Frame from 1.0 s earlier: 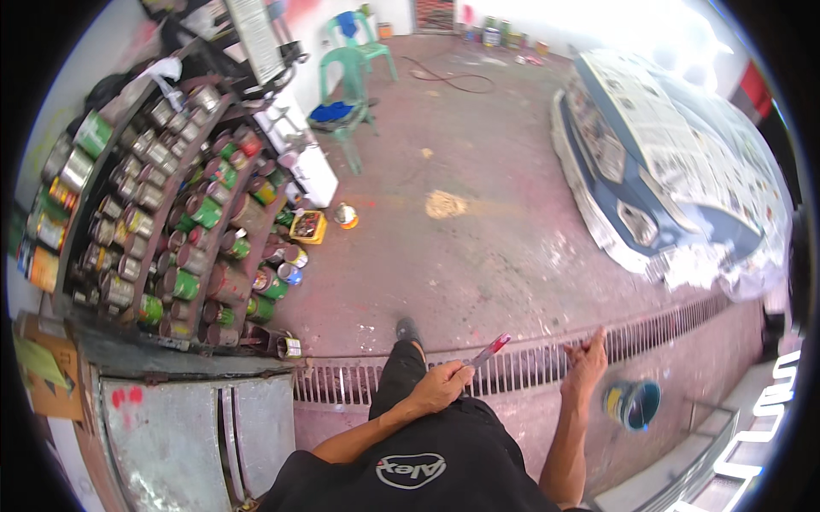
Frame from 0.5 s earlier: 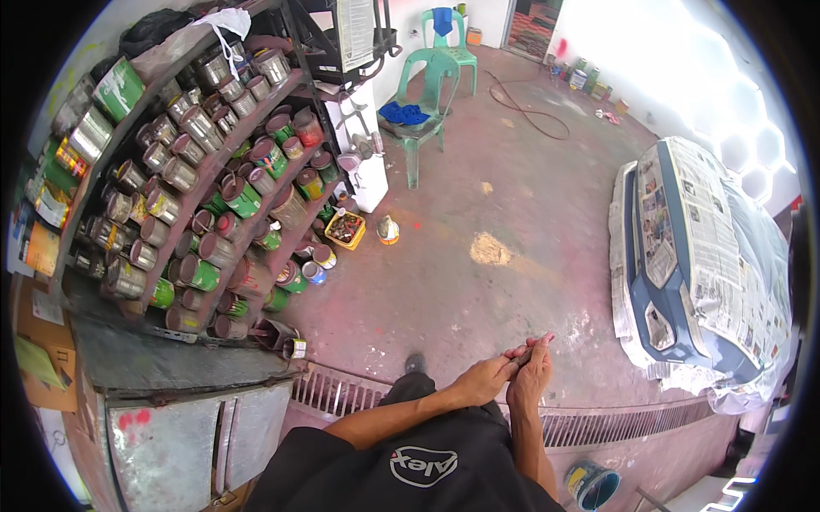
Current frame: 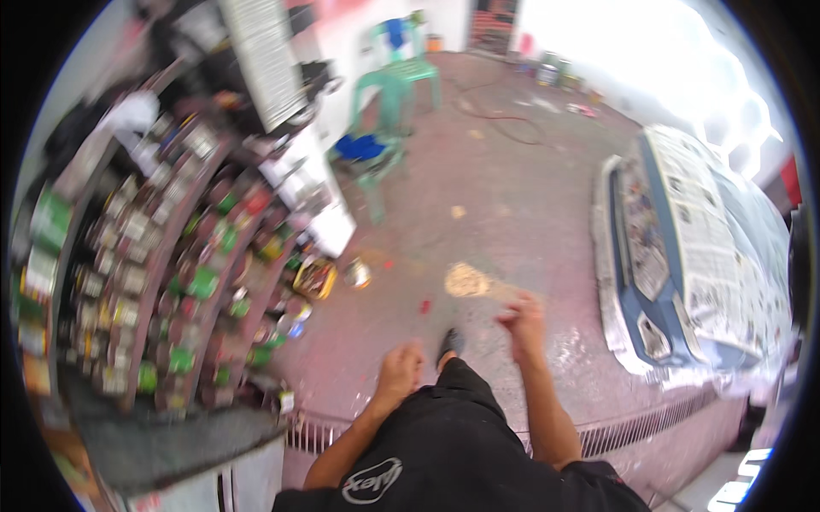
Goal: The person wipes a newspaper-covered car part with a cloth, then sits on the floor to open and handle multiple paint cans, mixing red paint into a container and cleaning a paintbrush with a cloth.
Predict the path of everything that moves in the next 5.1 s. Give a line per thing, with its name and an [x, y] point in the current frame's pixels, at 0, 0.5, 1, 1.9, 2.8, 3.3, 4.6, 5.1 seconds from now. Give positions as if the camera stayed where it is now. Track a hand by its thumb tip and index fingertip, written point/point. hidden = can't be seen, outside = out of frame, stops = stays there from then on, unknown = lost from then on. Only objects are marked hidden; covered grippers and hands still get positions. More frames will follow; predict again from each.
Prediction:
small knife-like stirrer with red paint on its tip: [418, 335] [532, 251] [558, 201] [602, 279] [556, 341] [585, 222] [591, 132] [582, 110]
left hand: [418, 340]/[423, 361] [528, 254]/[522, 271] [549, 197]/[542, 207] [598, 265]/[584, 260] [462, 191]/[457, 192] [463, 177]/[458, 182] [506, 95]/[505, 100] [502, 63]/[501, 67]
right hand: [521, 300]/[517, 295] [552, 231]/[537, 235] [625, 278]/[621, 280] [608, 275]/[595, 272] [544, 338]/[542, 339] [580, 221]/[577, 228] [588, 130]/[588, 135] [581, 107]/[578, 112]

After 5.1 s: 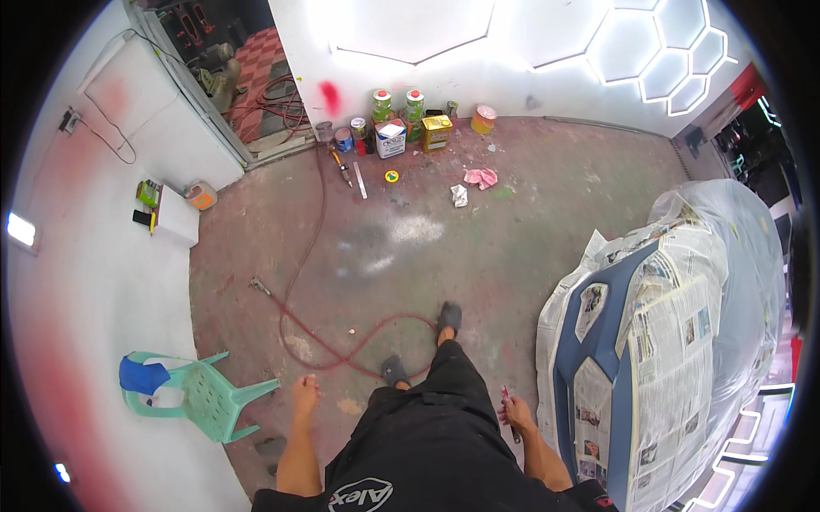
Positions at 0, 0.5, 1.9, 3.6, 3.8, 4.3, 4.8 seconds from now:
small knife-like stirrer with red paint on its tip: [510, 413] [500, 264] [422, 204] [372, 463] [372, 506] outside outside
left hand: [312, 376]/[316, 379] [358, 364]/[361, 373] [457, 385]/[460, 384] [494, 503]/[494, 497] outside outside outside
right hand: [506, 396]/[502, 404] [496, 256]/[507, 282] [417, 206]/[433, 208] [361, 472]/[360, 463] [367, 511]/[368, 505] outside [370, 509]/outside

